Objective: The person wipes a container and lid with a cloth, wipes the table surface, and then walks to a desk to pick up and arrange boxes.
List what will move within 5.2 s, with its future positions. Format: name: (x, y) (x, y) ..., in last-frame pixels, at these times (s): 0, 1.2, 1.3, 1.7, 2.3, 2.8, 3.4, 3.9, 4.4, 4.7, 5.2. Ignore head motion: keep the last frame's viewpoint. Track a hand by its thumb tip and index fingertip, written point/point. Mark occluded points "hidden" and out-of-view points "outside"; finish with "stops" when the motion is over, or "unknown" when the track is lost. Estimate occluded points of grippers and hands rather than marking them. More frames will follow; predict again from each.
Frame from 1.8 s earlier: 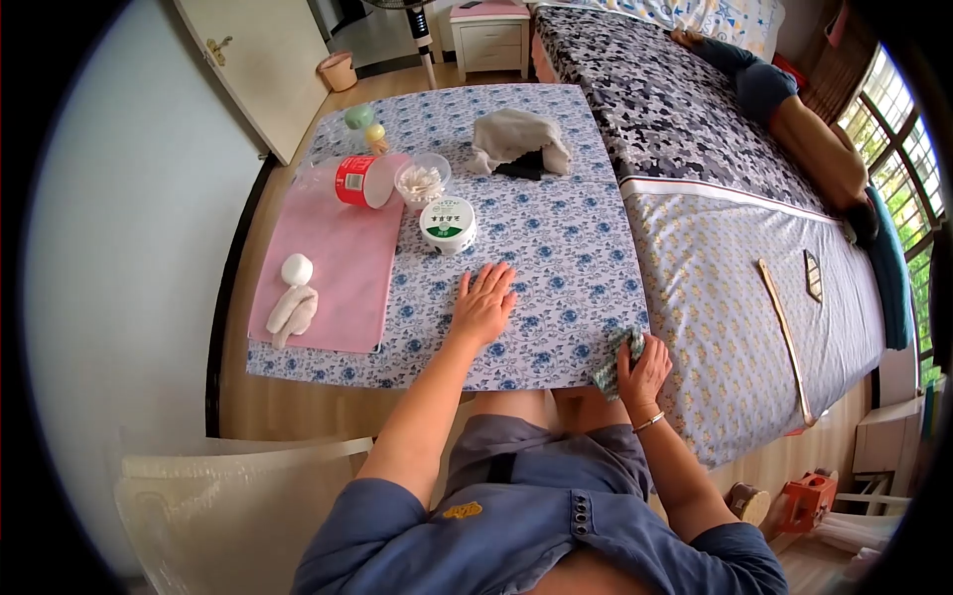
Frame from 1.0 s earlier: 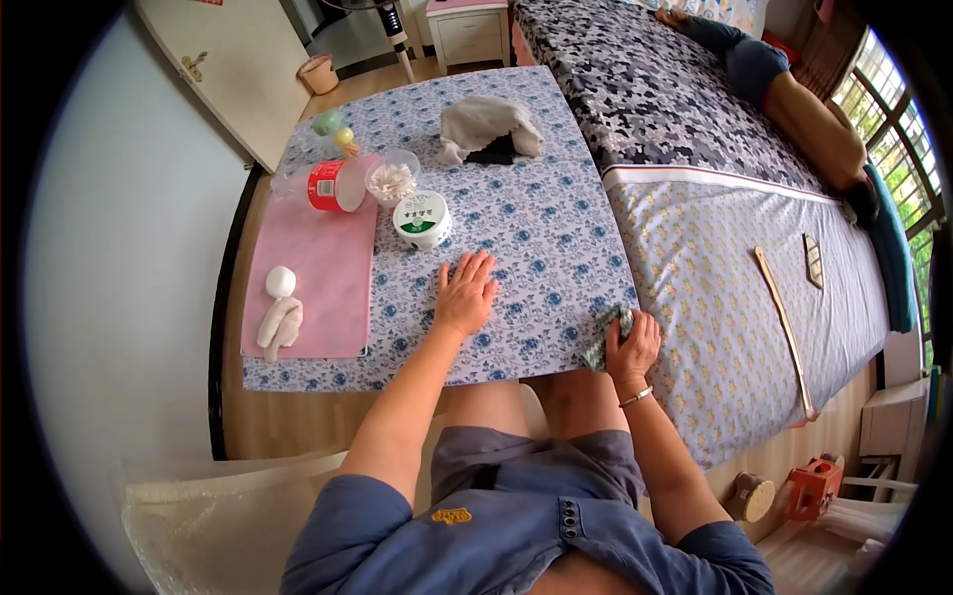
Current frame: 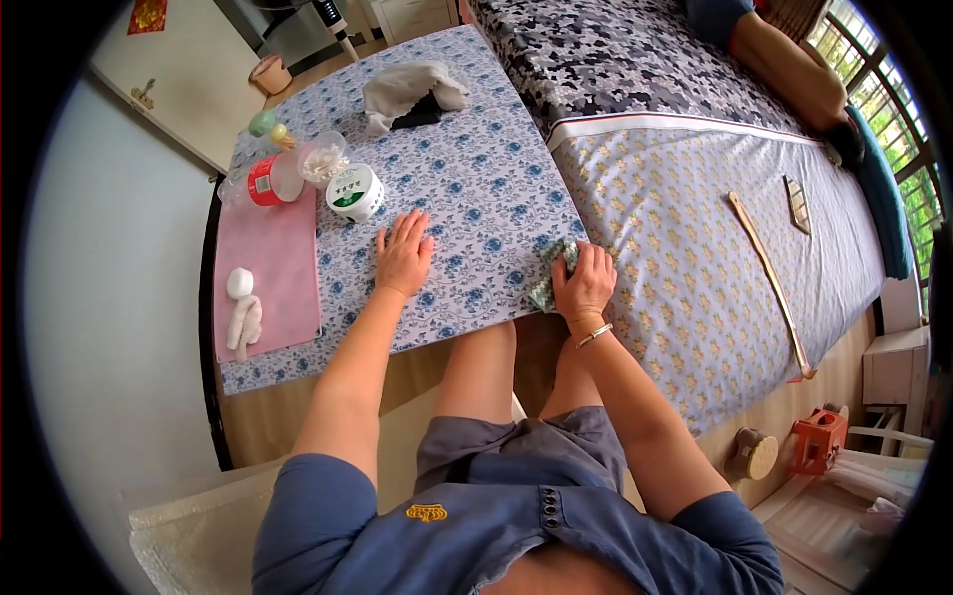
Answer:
green and white striped cloth: (551, 277) (552, 270) (552, 271) (549, 272) (550, 270) (662, 305) (695, 369) (754, 414) (742, 520) (772, 512) (784, 490)
left hand: (429, 240)/(425, 217) (396, 330)/(392, 304) (396, 330)/(391, 304) (397, 329)/(394, 302) (398, 331)/(394, 302) (434, 325)/(409, 294) (595, 313)/(584, 280) (673, 439)/(666, 412) (659, 452)/(650, 450) (645, 451)/(635, 453) (731, 440)/(721, 444)
right hand: (562, 260)/(579, 244) (563, 255)/(577, 241) (562, 255)/(577, 242) (560, 254)/(575, 240) (558, 273)/(569, 245) (671, 275)/(665, 274) (701, 348)/(708, 359) (765, 411)/(761, 410) (752, 517)/(751, 518) (783, 508)/(780, 507) (795, 481)/(791, 481)

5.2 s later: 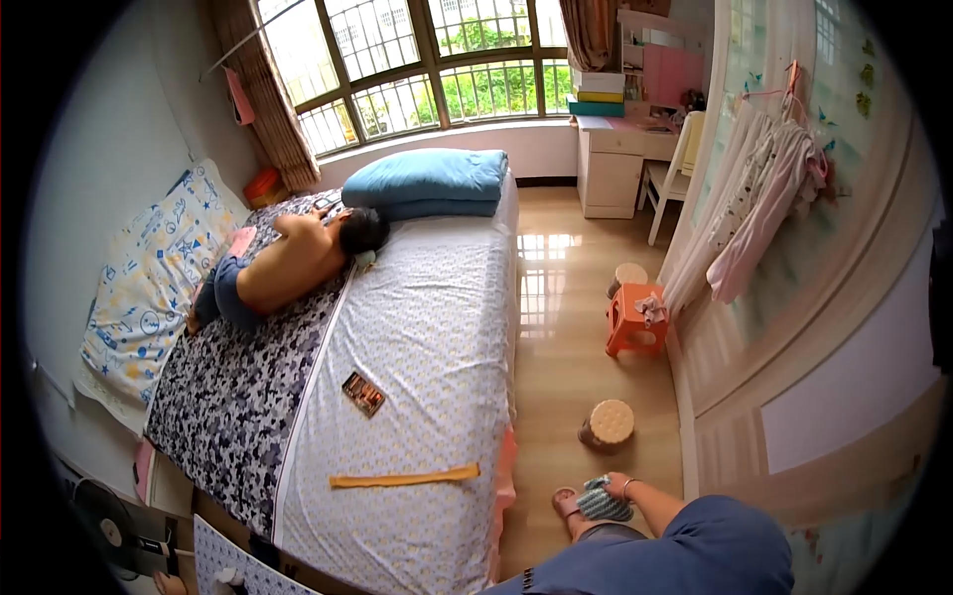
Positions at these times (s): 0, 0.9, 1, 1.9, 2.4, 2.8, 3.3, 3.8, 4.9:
green and white striped cloth: (603, 500) (629, 386) (617, 361) (629, 237) (606, 172) (615, 134) (620, 84) (619, 83) (632, 114)
left hand: (476, 579)/(478, 583) (492, 433)/(493, 437) (488, 400)/(489, 404) (531, 217)/(531, 221) (524, 205)/(522, 208) (556, 148)/(556, 153) (569, 141)/(568, 145) (550, 159)/(549, 163) (565, 142)/(565, 146)
right hand: (598, 488)/(606, 480) (611, 364)/(622, 373) (603, 342)/(616, 352) (626, 227)/(627, 230) (597, 163)/(598, 169) (611, 125)/(611, 127) (614, 76)/(617, 72) (615, 78)/(615, 74) (633, 104)/(633, 106)

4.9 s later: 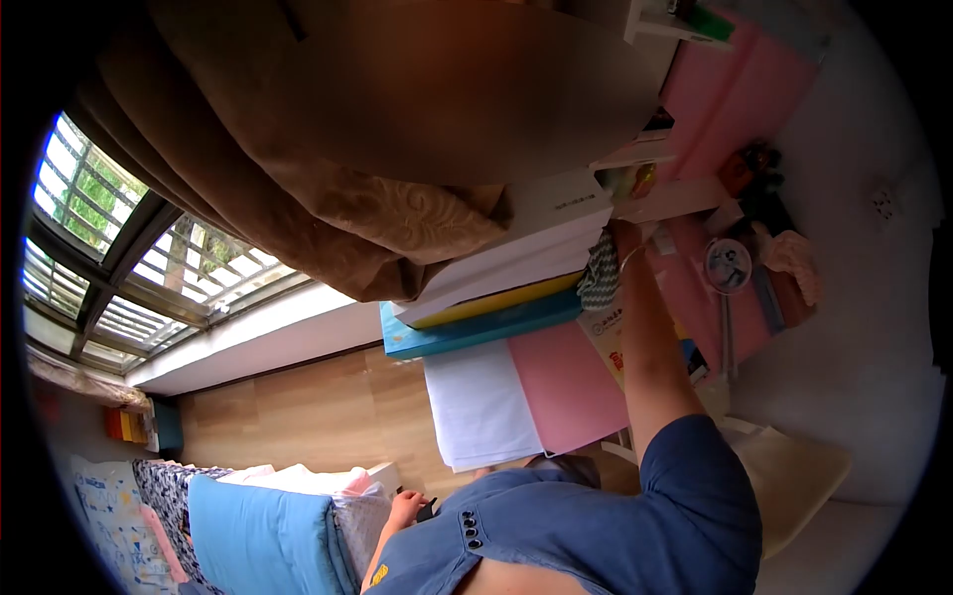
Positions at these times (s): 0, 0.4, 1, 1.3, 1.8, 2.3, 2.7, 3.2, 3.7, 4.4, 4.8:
green and white striped cloth: (599, 274) (620, 279) (607, 281) (601, 277) (593, 345) (619, 402) (572, 483) (570, 491) (562, 485) (584, 472) (585, 428)
white box with round portrait emblem: (524, 223) (524, 223) (483, 197) (479, 195) (476, 245) (505, 319) (462, 396) (486, 422) (490, 418) (471, 449) (472, 438)
brown curtain: (335, 156) (335, 156) (336, 110) (358, 223) stops
left hand: (421, 493)/(423, 495) (389, 431)/(390, 428) (393, 220)/(385, 182) (376, 257)/(364, 245) (371, 319)/(380, 295) (443, 428)/(407, 379) (405, 452)/(404, 424) (430, 449)/(426, 438) (431, 446)/(426, 439) (361, 444)/(385, 446) (347, 444)/(362, 441)
right hand: (604, 227)/(602, 225) (621, 219)/(611, 221) (605, 201)/(603, 206) (602, 201)/(603, 211) (614, 276)/(615, 285) (639, 330)/(622, 323) (576, 443)/(584, 391) (564, 454)/(567, 432) (557, 460)/(578, 448) (587, 415)/(583, 417) (583, 365)/(577, 373)

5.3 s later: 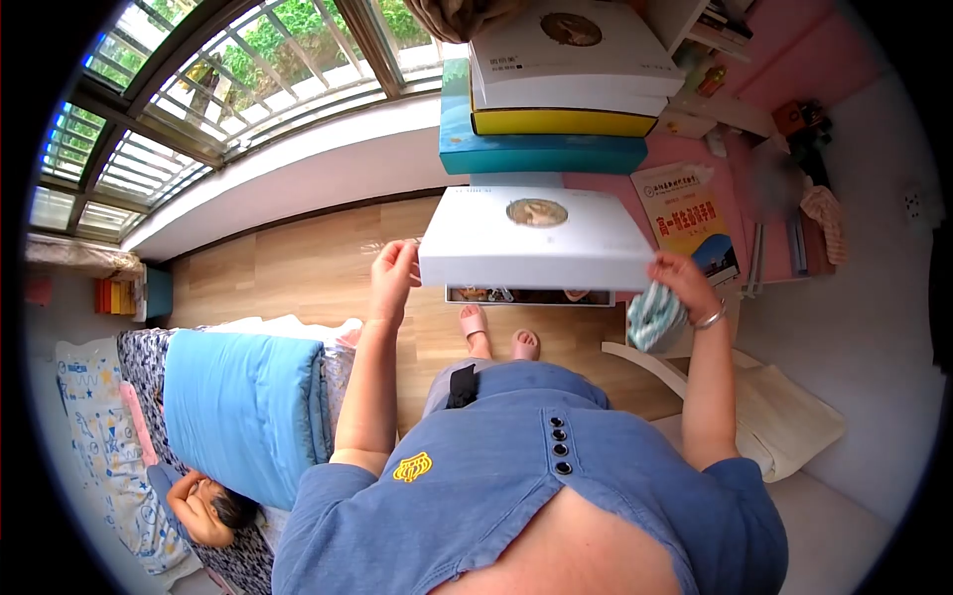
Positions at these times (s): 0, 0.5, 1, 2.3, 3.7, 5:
green and white striped cloth: (655, 317) (654, 285) (663, 144) (690, 162) (618, 347) (680, 146)
white box with round portrait emblem: (533, 244) (532, 241) (532, 241) (532, 241) (538, 231) (559, 15)
left hand: (411, 245)/(418, 250) (463, 154)/(459, 145) (493, 90)/(479, 98) (471, 64)/(465, 79) (455, 251)/(452, 262) (454, 60)/(455, 49)
right hand: (647, 265)/(644, 270) (644, 236)/(643, 235) (663, 91)/(673, 91) (686, 95)/(685, 104) (625, 297)/(618, 281) (690, 69)/(698, 75)

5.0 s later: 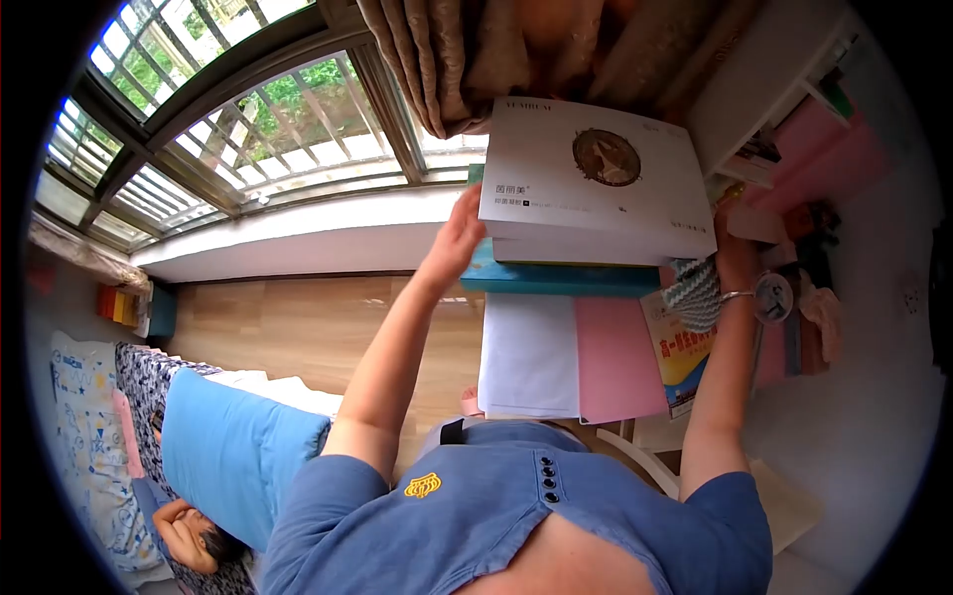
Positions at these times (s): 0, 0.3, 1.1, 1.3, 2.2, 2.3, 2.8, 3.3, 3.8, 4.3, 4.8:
green and white striped cloth: (692, 293) (686, 292) (644, 363) (615, 449) (655, 425) (670, 386) (637, 327) (639, 403) (647, 457) hidden hidden
white box with round portrait emblem: (599, 176) (598, 175) (577, 247) (558, 342) (564, 378) (564, 378) (564, 378) (564, 378) hidden hidden hidden
white box with round portrait emblem: (573, 251) (573, 251) (573, 251) (573, 251) (573, 251) (573, 251) (609, 216) (590, 296) (550, 365) (544, 358) (514, 385)
left hand: (483, 210)/(484, 183) (510, 249)/(487, 194) (430, 250)/(463, 238) (431, 333)/(456, 319) (456, 344)/(457, 336) (463, 306)/(461, 292) (478, 222)/(479, 224) (475, 321)/(460, 308) (472, 392)/(455, 385) (465, 343)/(489, 350) (448, 356)/(469, 353)
right hand: (716, 214)/(722, 212) (697, 226)/(691, 222) (675, 312)/(658, 304) (657, 380)/(644, 369) (647, 372)/(654, 377) (673, 326)/(676, 327) (651, 272)/(659, 294) (647, 351)/(653, 323) (635, 408)/(642, 403) (635, 353)/(630, 352) (620, 353)/(612, 353)

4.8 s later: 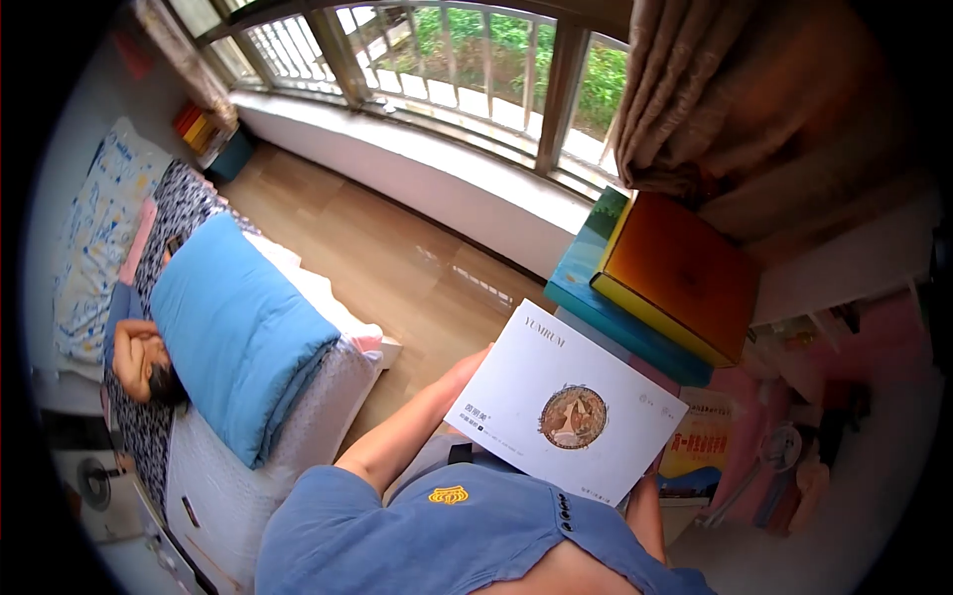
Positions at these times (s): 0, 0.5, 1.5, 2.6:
white box with round portrait emblem: (567, 408) (489, 433) (167, 526) outside
left hand: (507, 347)/(525, 354) (385, 408)/(411, 406) (166, 570)/(169, 560) outside
right hand: (638, 426)/(630, 421) (589, 421)/(580, 411) (168, 458)/(178, 459) (178, 573)/(184, 575)

